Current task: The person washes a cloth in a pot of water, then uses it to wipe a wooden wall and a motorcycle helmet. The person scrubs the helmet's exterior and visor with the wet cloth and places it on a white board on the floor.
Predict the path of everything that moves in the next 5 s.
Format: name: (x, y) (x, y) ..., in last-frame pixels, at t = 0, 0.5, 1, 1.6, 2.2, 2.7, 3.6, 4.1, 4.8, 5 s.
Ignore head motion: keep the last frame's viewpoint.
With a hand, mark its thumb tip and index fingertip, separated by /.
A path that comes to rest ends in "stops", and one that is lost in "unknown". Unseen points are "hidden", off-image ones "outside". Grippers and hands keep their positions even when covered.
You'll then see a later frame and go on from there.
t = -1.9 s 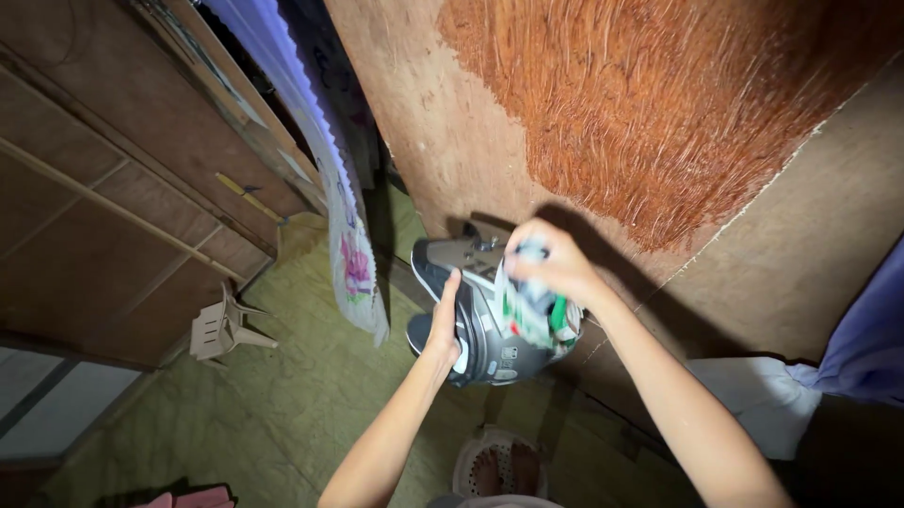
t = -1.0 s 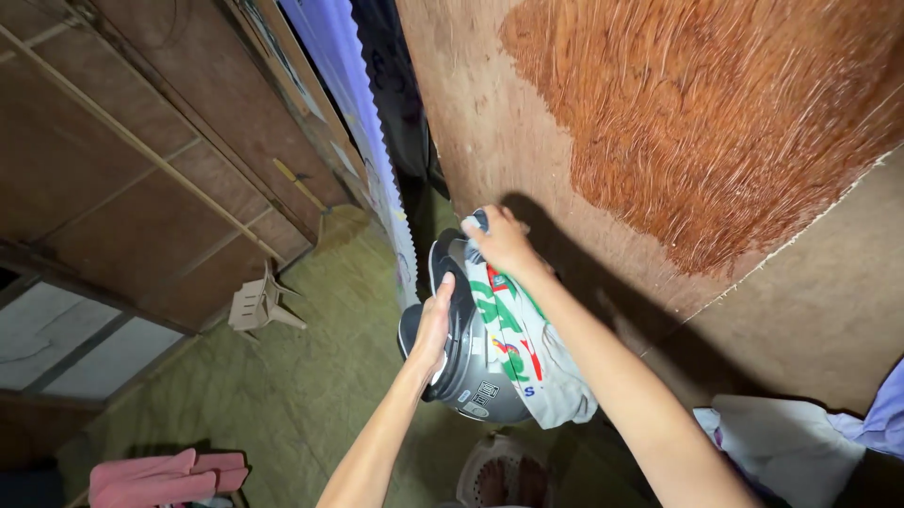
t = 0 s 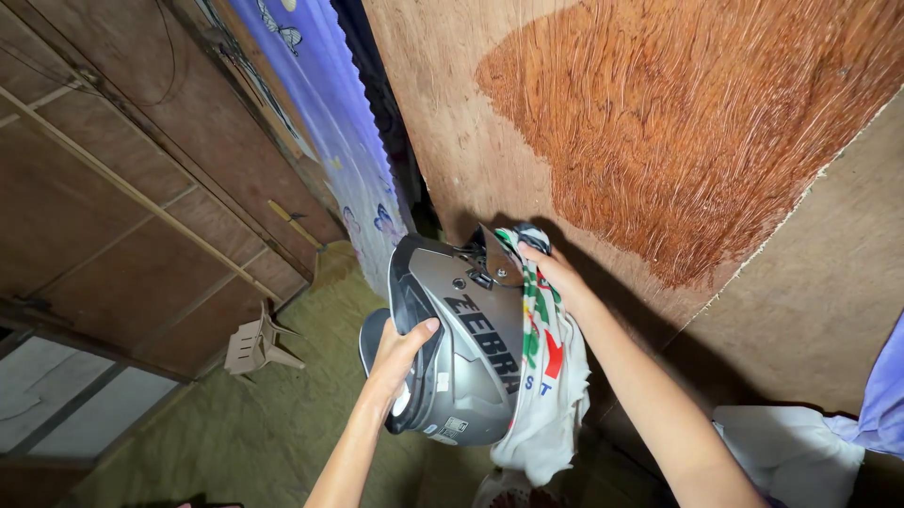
gray motorcycle helmet: (459, 336) (449, 299) (443, 331) (417, 357) (383, 363) (380, 473) outside outside outside outside
white cloth with green and red print: (544, 360) (524, 363) (523, 275) (464, 312) (385, 325) (391, 423) outside outside outside outside
left hand: (434, 324)/(440, 309) (437, 365)/(437, 311) (425, 317)/(420, 295) (398, 328)/(399, 316) (332, 356)/(337, 343) (359, 478)/(340, 461) outside outside outside outside
right hand: (523, 248)/(519, 244) (540, 251)/(520, 253) (515, 263)/(513, 262) (435, 341)/(436, 306) (401, 335)/(400, 308) (404, 430)/(401, 407) outside outside outside outside

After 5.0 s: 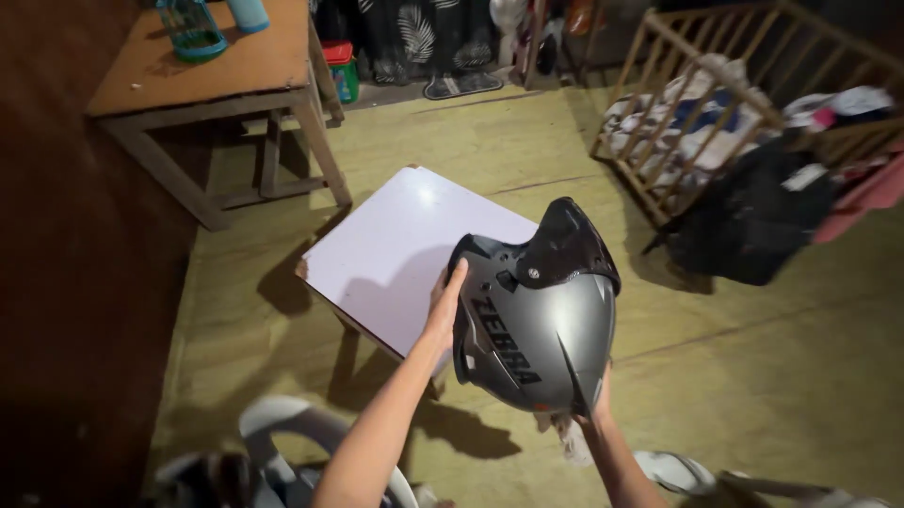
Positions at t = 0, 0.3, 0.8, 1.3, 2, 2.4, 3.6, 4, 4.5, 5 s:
gray motorcycle helmet: (537, 310) (481, 281) (445, 256) (412, 254) (365, 252) (366, 248) (371, 248) (370, 251) (384, 254) (387, 247)
white cloth with green and red print: (569, 435) (495, 366) (510, 278) (466, 261) (417, 244) (411, 248) (395, 218) (405, 218) (430, 227) (437, 241)
left hand: (460, 262)/(466, 261) (412, 248)/(425, 252) (384, 239)/(397, 246) (361, 278)/(356, 255) (358, 239)/(348, 226) (347, 225)/(349, 216) (371, 260)/(340, 223) (374, 263)/(343, 226) (379, 262)/(353, 228) (377, 262)/(356, 223)
right hand: (595, 346)/(574, 331) (545, 308)/(530, 300) (503, 274)/(502, 276) (460, 261)/(469, 260) (404, 227)/(422, 210) (382, 259)/(410, 241) (364, 221)/(369, 199) (371, 210)/(378, 197) (394, 204)/(413, 203) (422, 231)/(436, 228)

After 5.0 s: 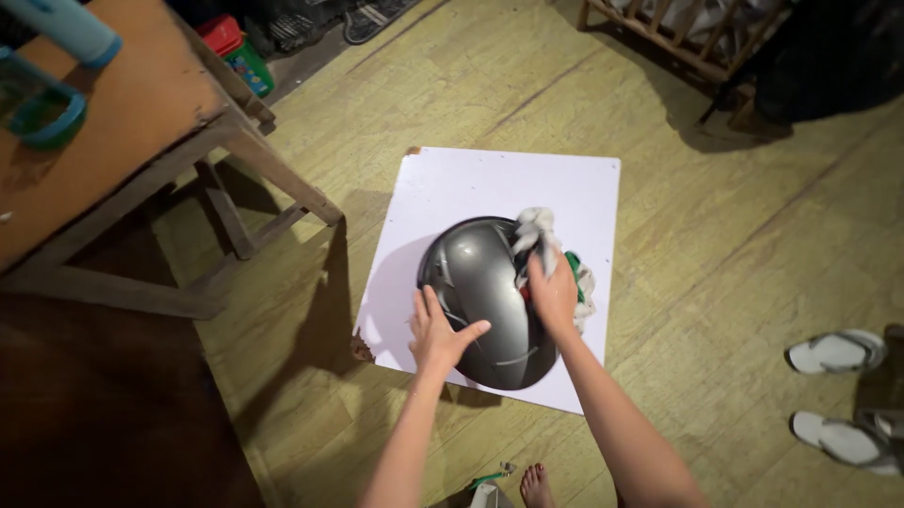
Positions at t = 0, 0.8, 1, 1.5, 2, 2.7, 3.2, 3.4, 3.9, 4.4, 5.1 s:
gray motorcycle helmet: (489, 301) (502, 299) (501, 286) (499, 284) (490, 283) (491, 284) (481, 278) (478, 276) (474, 275) (452, 284) (447, 288)
white cloth with green and red print: (557, 265) (570, 328) (552, 332) (560, 247) (554, 246) (554, 283) (559, 309) (560, 277) (552, 271) (546, 275) (520, 277)
left hand: (490, 329)/(428, 286) (479, 319)/(463, 246) (481, 288)/(472, 227) (499, 286)/(473, 222) (497, 290)/(471, 224) (490, 295)/(475, 228) (497, 286)/(487, 222) (500, 288)/(493, 224) (501, 291)/(501, 228) (464, 299)/(412, 242) (465, 310)/(430, 239)
right hand: (530, 262)/(540, 245) (569, 309)/(549, 309) (559, 318)/(539, 317) (519, 233)/(528, 206) (518, 238)/(526, 210) (547, 235)/(550, 234) (553, 278)/(544, 283) (532, 271)/(538, 255) (529, 246)/(527, 238) (508, 255)/(510, 239) (475, 297)/(475, 260)

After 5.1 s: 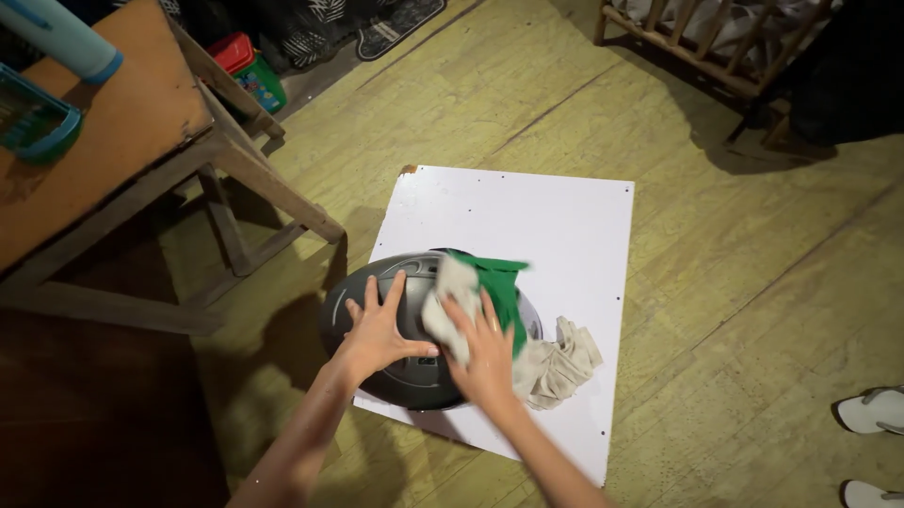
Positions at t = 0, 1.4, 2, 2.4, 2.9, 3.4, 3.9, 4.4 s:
gray motorcycle helmet: (417, 332) (427, 312) (442, 309) (441, 306) (442, 315) (439, 330) (425, 332) (422, 338)
white cloth with green and red print: (501, 322) (526, 349) (537, 345) (542, 316) (524, 279) (488, 271) (462, 255) (452, 263)
left hand: (436, 360)/(402, 272) (406, 323)/(359, 267) (425, 319)/(405, 244) (429, 319)/(411, 241) (430, 335)/(419, 247) (436, 326)/(382, 279) (442, 332)/(360, 284) (443, 331)/(363, 286)
right hand: (449, 344)/(448, 300) (517, 302)/(504, 307) (522, 273)/(511, 275) (522, 288)/(509, 295) (494, 251)/(496, 228) (443, 296)/(425, 264) (420, 268)/(411, 250) (403, 276)/(395, 263)

